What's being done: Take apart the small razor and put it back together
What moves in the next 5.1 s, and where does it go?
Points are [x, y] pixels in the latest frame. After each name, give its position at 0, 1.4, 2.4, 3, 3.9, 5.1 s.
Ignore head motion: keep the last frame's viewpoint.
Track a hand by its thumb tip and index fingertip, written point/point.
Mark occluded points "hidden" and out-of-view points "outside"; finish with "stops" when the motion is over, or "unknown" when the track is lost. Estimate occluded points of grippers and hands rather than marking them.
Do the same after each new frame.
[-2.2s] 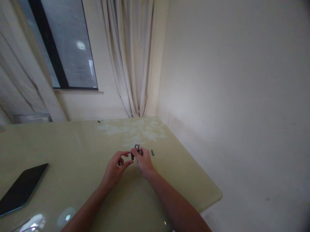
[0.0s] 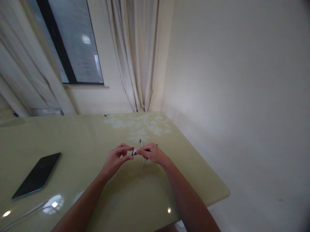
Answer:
black and silver razor handle: [141, 152] [143, 147] hidden hidden [163, 146] [163, 146]
green-striped razor cartridge: [157, 145] [157, 145] hidden [153, 147] [136, 149] [139, 153]
dark razor cartridge: [133, 153] [133, 146] hidden hidden [161, 138] [161, 138]
white toothbrush: [142, 150] [142, 150] [150, 137] [162, 132] [141, 140] [141, 142]
left hand: [134, 155]/[134, 149] [134, 150]/[133, 144] [142, 151]/[139, 157] [154, 149]/[152, 146] [137, 152]/[135, 147] [138, 155]/[138, 147]
right hand: [136, 151]/[136, 156] [136, 147]/[138, 151] [151, 133]/[150, 141] [154, 133]/[154, 140] [138, 148]/[140, 152] [137, 150]/[136, 153]

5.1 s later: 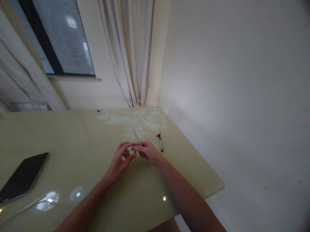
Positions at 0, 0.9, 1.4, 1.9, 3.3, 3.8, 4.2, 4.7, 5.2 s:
green-striped razor cartridge: [135, 151] [125, 143] [125, 142] [126, 144] [127, 145] [124, 143] [124, 143] [123, 144] [140, 148]
white toothbrush: [138, 140] [137, 139] [135, 144] [136, 142] [136, 141] [131, 146] [134, 143] [133, 143] [165, 131]
left hand: [134, 152]/[135, 144] [127, 146]/[125, 140] [127, 145]/[124, 139] [128, 146]/[126, 140] [128, 147]/[126, 141] [125, 146]/[125, 139] [125, 146]/[125, 139] [124, 146]/[123, 139] [140, 151]/[138, 145]
right hand: [133, 148]/[132, 150] [139, 141]/[135, 140] [137, 145]/[133, 141] [137, 145]/[134, 141] [138, 142]/[134, 139] [136, 148]/[132, 145] [135, 148]/[132, 144] [133, 147]/[130, 142] [159, 134]/[162, 132]

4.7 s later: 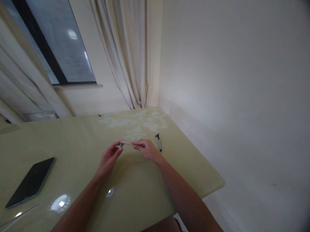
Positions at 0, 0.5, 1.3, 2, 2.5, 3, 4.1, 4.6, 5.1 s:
green-striped razor cartridge: [122, 146] [139, 150] [154, 144] [154, 142] stops
white toothbrush: [132, 144] [164, 131] [163, 133] [169, 137] [167, 134] [168, 135] [169, 142] [166, 137] [167, 136]
left hand: [123, 148]/[122, 142] [140, 152]/[137, 147] [155, 146]/[153, 141] [154, 144]/[153, 140] stops
right hand: [132, 148]/[129, 144] [158, 134]/[161, 132] [162, 135]/[162, 136] [170, 136]/[169, 135] [161, 138]/[160, 138] [167, 135]/[166, 133] [160, 137]/[159, 137] [168, 136]/[167, 135] [168, 133]/[167, 132]

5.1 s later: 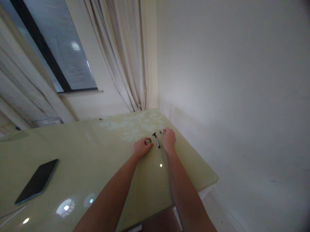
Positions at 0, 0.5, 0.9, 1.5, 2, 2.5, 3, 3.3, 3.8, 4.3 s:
black and silver razor handle: [157, 140] [156, 138] [125, 147] [117, 149] [114, 149] [112, 147] [132, 144] [129, 153] [132, 151] [160, 137]
green-striped razor cartridge: [151, 141] [112, 148] [108, 148] [107, 150] [104, 150] stops
dark razor cartridge: [154, 133] [152, 135] [122, 141] [115, 141] [111, 142] [109, 139] [125, 141] [120, 149] [117, 147] [152, 142]
white toothbrush: [164, 136] [167, 140] [167, 140] [166, 139] [126, 141] [121, 149] stops
left hand: [152, 144]/[150, 139] [115, 150]/[114, 147] [110, 150]/[110, 146] [108, 150]/[107, 146] [118, 151]/[113, 156] [114, 151]/[112, 157] [120, 149]/[122, 147] [120, 151]/[122, 146] [117, 150]/[119, 143] [152, 146]/[153, 142]
right hand: [165, 133]/[164, 132] [156, 140]/[155, 138] [125, 147]/[124, 145] [153, 136]/[153, 133] [129, 145]/[128, 141] [127, 138]/[126, 139] [130, 146]/[127, 146] [124, 148]/[124, 154] [127, 141]/[127, 149] [162, 124]/[159, 130]

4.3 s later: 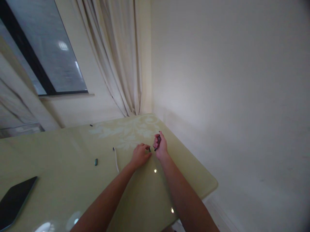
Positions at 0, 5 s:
black and silver razor handle: [157, 143] [147, 147]
left hand: [149, 153]/[150, 148] [54, 167]/[33, 166]
right hand: [160, 130]/[156, 136] [144, 136]/[143, 144]

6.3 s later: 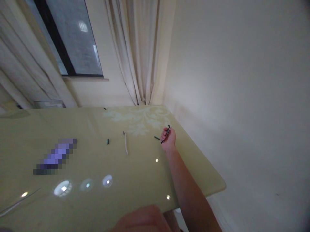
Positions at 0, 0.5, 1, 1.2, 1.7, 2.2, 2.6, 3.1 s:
black and silver razor handle: [166, 134] [163, 134] [163, 134] [163, 134] [158, 136] [163, 134] [157, 134] [144, 141]
green-striped razor cartridge: [108, 141] [108, 141] [108, 141] [108, 141] [108, 141] [112, 144] [111, 143] [122, 141]
right hand: [169, 127]/[165, 129] [166, 126]/[163, 129] [165, 126]/[162, 129] [166, 126]/[162, 129] [160, 125]/[156, 130] [166, 124]/[161, 129] [158, 126]/[153, 130] [136, 137]/[135, 139]

